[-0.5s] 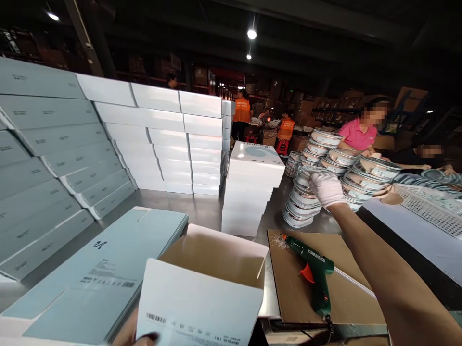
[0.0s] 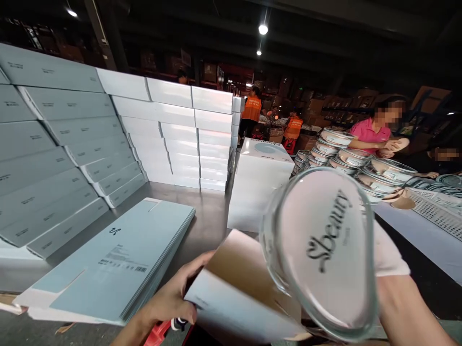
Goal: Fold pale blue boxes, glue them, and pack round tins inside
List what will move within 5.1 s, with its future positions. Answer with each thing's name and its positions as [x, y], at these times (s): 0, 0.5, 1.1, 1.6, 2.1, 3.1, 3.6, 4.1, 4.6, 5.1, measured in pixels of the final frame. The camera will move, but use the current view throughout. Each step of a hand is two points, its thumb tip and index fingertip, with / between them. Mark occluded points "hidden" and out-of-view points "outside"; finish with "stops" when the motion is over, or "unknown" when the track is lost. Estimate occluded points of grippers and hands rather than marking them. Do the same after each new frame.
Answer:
pale blue cardboard box: [242, 293] [234, 275] [227, 275] [227, 272] [227, 273] [244, 271] [244, 275] [233, 272] [233, 273] [228, 271]
round tin: [288, 209] [230, 259] hidden hidden hidden hidden hidden hidden hidden hidden
green hot glue gun: [316, 265] [316, 265] [316, 265] [316, 265] [309, 269] [283, 283] [293, 276] [302, 271] [310, 266] [310, 266]
left hand: [194, 322]/[223, 254] [205, 292]/[209, 252] [210, 280]/[214, 259] [214, 284]/[215, 258] [209, 289]/[215, 257] [240, 276]/[243, 248] [235, 275]/[237, 248] [209, 289]/[221, 260] [211, 286]/[202, 253] [205, 276]/[209, 270]

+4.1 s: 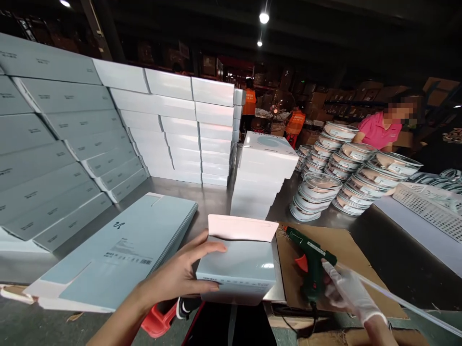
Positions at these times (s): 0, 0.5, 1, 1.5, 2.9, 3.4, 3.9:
pale blue cardboard box: [237, 264] [237, 265] [232, 263] hidden [280, 135] stops
pale blue cardboard box: [126, 248] [126, 248] [126, 248] [126, 248] [236, 305] [242, 249] [218, 290]
left hand: [213, 280]/[225, 252] [215, 277]/[207, 245] [210, 268]/[213, 262] [172, 233]/[174, 225] [207, 318]/[219, 287] [203, 248]/[213, 226] [206, 288]/[208, 263]

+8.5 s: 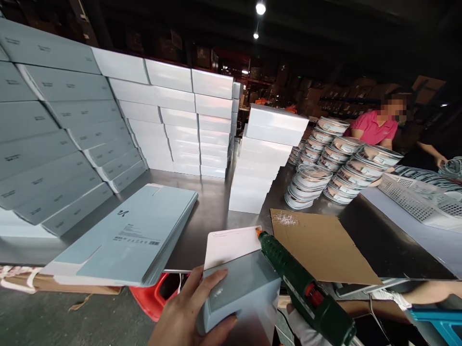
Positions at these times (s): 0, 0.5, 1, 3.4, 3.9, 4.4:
pale blue cardboard box: [240, 284] [235, 295] [244, 290] [245, 245] [239, 236] [233, 238]
round tin: [314, 173] [314, 173] [314, 173] [246, 226] [238, 231] hidden
green hot glue gun: [303, 288] [321, 238] [304, 229] [304, 229] [304, 229] [307, 233]
left hand: [225, 307]/[227, 272] [206, 322]/[213, 277] [220, 315]/[225, 278] [223, 246]/[225, 225] [211, 237]/[223, 233] [221, 247]/[223, 227]
right hand: [281, 303]/[281, 287] [320, 244]/[311, 251] [287, 300]/[296, 239] [292, 223]/[291, 204] [252, 244]/[261, 217] [310, 243]/[318, 250]

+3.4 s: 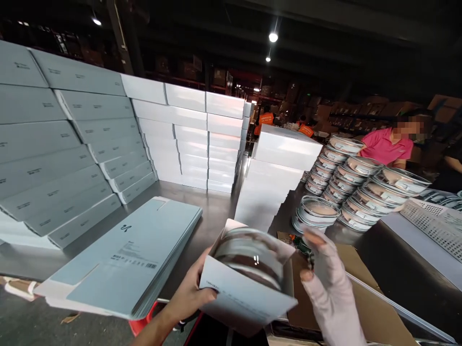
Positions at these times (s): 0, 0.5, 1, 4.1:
pale blue cardboard box: [247, 284] [240, 271] [233, 274] [238, 275]
round tin: [249, 256] [240, 261] hidden hidden
green hot glue gun: [303, 250] [303, 250] [319, 267] [308, 262]
left hand: [221, 286]/[226, 253] [209, 273]/[222, 265] [219, 286]/[223, 258] [213, 294]/[229, 261]
right hand: [303, 268]/[303, 242] [255, 284]/[266, 249] [322, 280]/[332, 291] [308, 263]/[314, 258]

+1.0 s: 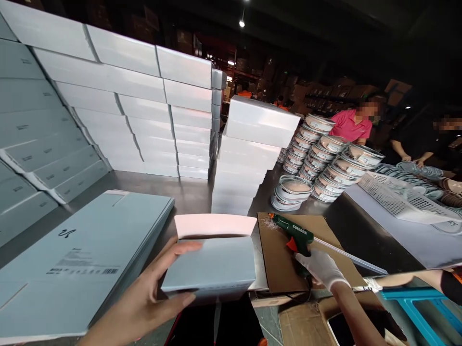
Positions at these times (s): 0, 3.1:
green hot glue gun: [296, 237] [287, 236]
left hand: [195, 278]/[199, 247] [190, 286]/[205, 250]
right hand: [298, 247]/[307, 255] [286, 237]/[292, 230]

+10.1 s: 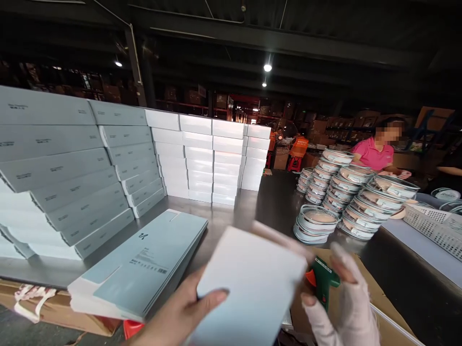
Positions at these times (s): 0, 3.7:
pale blue cardboard box: [249, 288] [234, 310]
green hot glue gun: [323, 277] [263, 329]
left hand: [231, 295]/[240, 273] [223, 337]/[227, 302]
right hand: [297, 299]/[305, 255] [277, 329]/[271, 310]

